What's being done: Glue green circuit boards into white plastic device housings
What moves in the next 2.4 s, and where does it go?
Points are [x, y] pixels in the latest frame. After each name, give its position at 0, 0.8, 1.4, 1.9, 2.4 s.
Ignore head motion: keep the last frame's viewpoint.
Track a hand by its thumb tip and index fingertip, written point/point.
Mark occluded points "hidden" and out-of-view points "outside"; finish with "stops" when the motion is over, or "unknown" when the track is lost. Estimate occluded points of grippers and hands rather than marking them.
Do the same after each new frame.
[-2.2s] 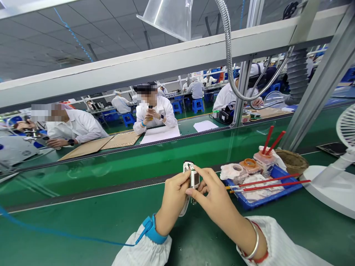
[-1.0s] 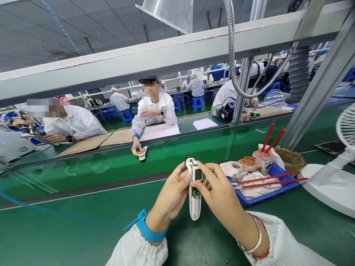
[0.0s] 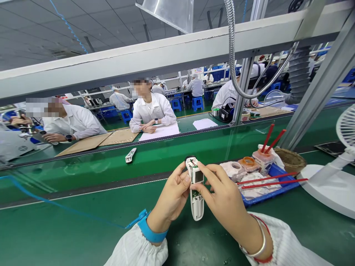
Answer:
white plastic housing with green circuit board: [196, 188] [191, 193] [191, 199] [180, 164] [174, 150]
left hand: [193, 173]/[192, 159] [193, 176]/[187, 172] [192, 175]/[183, 175] [179, 149]/[181, 151] [172, 141]/[169, 142]
right hand: [196, 181]/[197, 163] [192, 189]/[197, 166] [187, 191]/[184, 185] [197, 214]/[197, 198] [205, 215]/[200, 217]

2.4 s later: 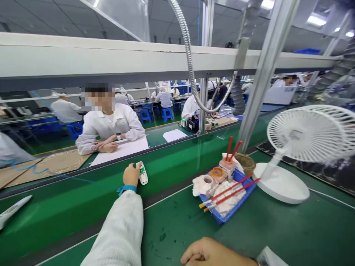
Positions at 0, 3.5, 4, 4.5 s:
red-handled glue brush: [232, 195] [232, 195] [227, 214] [222, 237]

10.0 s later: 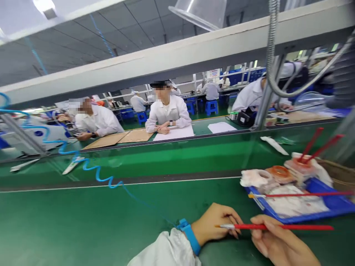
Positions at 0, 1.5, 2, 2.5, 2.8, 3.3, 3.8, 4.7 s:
red-handled glue brush: hidden hidden hidden hidden outside [328, 173] outside outside
white plastic housing with green circuit board: [275, 145] [275, 145] [254, 136] hidden [212, 203] [214, 214] [220, 221] [223, 222]

